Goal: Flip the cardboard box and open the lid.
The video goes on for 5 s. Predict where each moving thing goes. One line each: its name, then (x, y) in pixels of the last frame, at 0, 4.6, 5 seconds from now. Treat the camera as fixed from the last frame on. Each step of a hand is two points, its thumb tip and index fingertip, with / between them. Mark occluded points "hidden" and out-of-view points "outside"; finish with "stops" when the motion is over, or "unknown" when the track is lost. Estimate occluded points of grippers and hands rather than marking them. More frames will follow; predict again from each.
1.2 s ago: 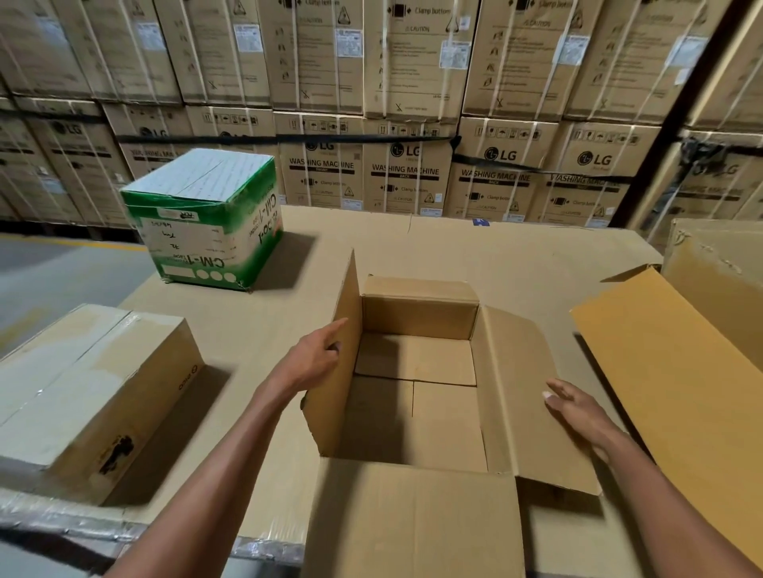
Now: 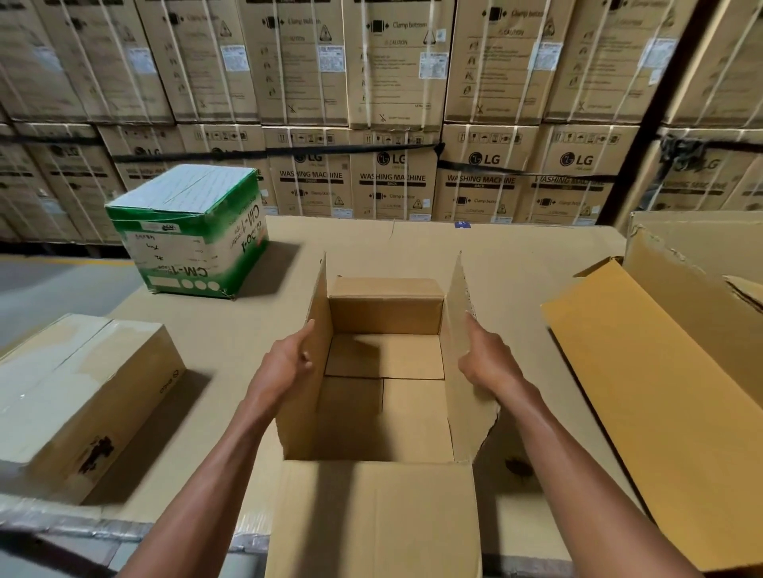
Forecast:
small brown cardboard box: (384, 381) (682, 227) (544, 260)
right hand: (473, 356)/(470, 314) outside outside

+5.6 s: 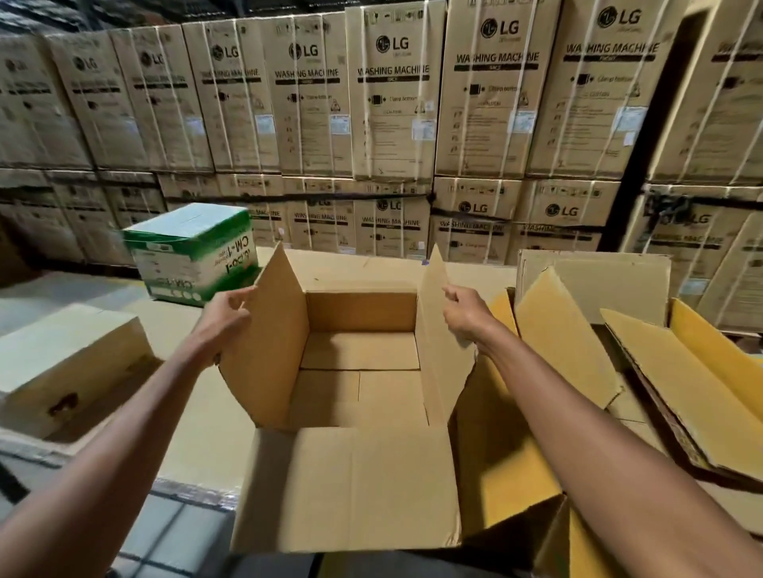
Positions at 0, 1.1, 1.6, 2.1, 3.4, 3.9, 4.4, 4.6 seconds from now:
small brown cardboard box: (360, 375) (338, 410) stops
large brown cardboard box with ragged flaps: (638, 387) (638, 387) (641, 408) (639, 405) (619, 411) (622, 412) (621, 413) (612, 411)
left hand: (243, 320)/(256, 286) (472, 390)/(480, 372) (706, 478)/(708, 481) (697, 469)/(653, 431) (565, 377)/(546, 368) (593, 371)/(579, 348) (608, 385)/(588, 364) (590, 388)/(570, 368)
right hand: (452, 311)/(444, 286) (523, 366)/(514, 364) (705, 459)/(698, 475) (693, 444)/(703, 425) outside outside outside outside

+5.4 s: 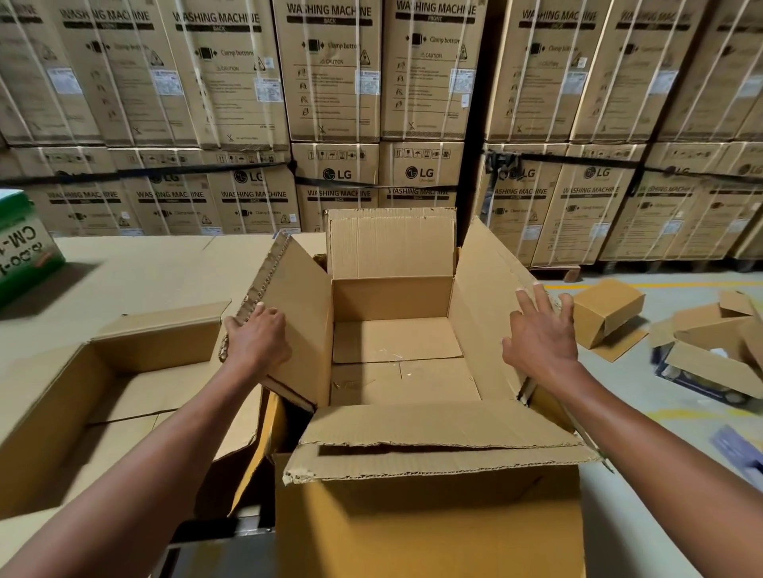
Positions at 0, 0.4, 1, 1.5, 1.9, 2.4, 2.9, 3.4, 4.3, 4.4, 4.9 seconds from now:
left hand: (280, 343)/(279, 325) (304, 342)/(302, 328) (326, 328)/(322, 303) (357, 329)/(350, 303) (352, 341)/(345, 318) (314, 340)/(301, 332) (330, 337)/(321, 316) (358, 339)/(352, 308) (342, 348)/(334, 322) (340, 349)/(333, 323) (352, 340)/(345, 310)
right hand: (505, 338)/(519, 324) (521, 338)/(528, 320) (494, 333)/(508, 318) (513, 333)/(529, 319) (538, 347)/(551, 321) (515, 339)/(531, 313) (512, 337)/(529, 310) (507, 339)/(521, 311) (535, 345)/(548, 319) (534, 342)/(546, 315) (502, 337)/(515, 310)

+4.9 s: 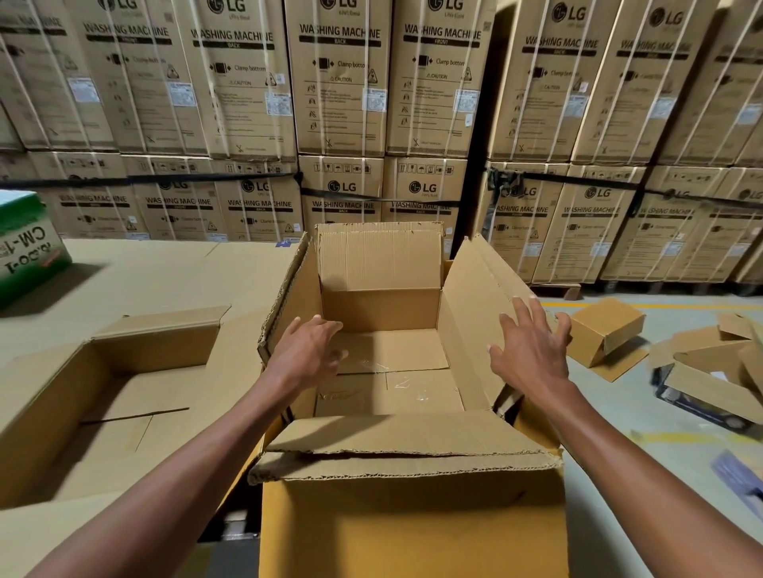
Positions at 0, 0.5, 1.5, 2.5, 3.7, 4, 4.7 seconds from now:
left hand: (345, 347)/(340, 317) (351, 354)/(344, 321) (343, 356)/(336, 326) (328, 348)/(326, 318) outside outside outside
right hand: (493, 348)/(507, 323) (480, 350)/(498, 327) (504, 363)/(523, 335) (424, 330)/(431, 310) (147, 406)/(181, 383) (209, 378)/(242, 364) (183, 361)/(202, 339)

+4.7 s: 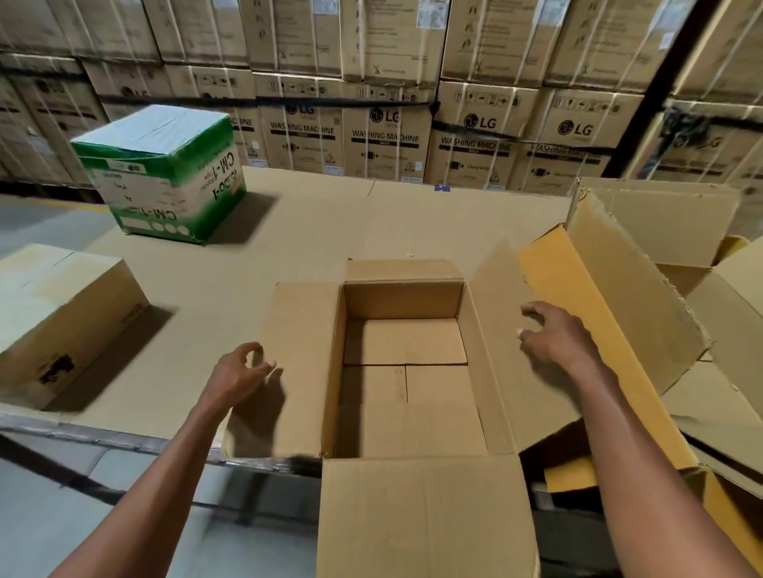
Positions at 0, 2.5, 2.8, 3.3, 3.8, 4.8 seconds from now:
small brown cardboard box: (408, 375) outside outside outside outside outside
left hand: (275, 364)/(262, 348) outside outside (747, 224)/(729, 204) (694, 257)/(680, 228) (668, 302)/(663, 292)
right hand: (518, 332)/(522, 308) outside outside outside outside outside

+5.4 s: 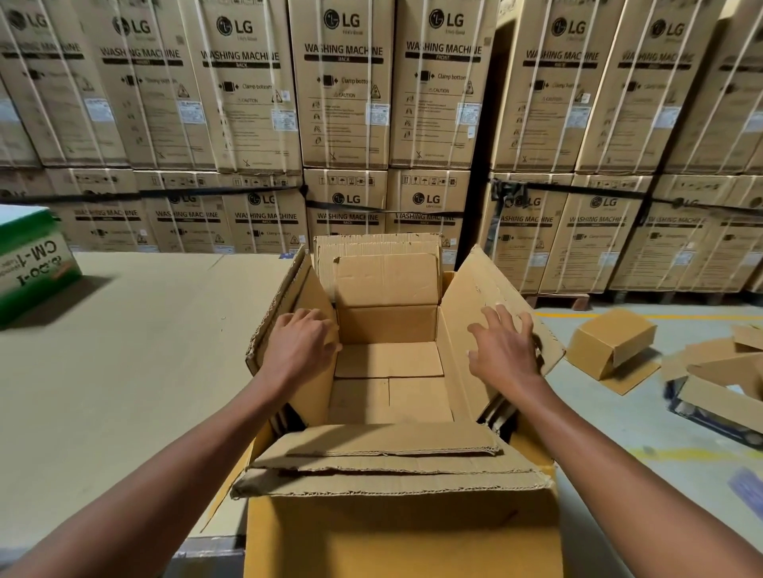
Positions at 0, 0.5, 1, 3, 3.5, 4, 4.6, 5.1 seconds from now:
green and white tape carton: (32, 262) (32, 262) (32, 262) (32, 262) hidden hidden outside (37, 337)
left hand: (340, 339)/(337, 322) (319, 372)/(318, 346) (156, 497)/(157, 462) unknown
right hand: (469, 352)/(472, 330) (438, 363)/(433, 342) (342, 399)/(328, 391) unknown

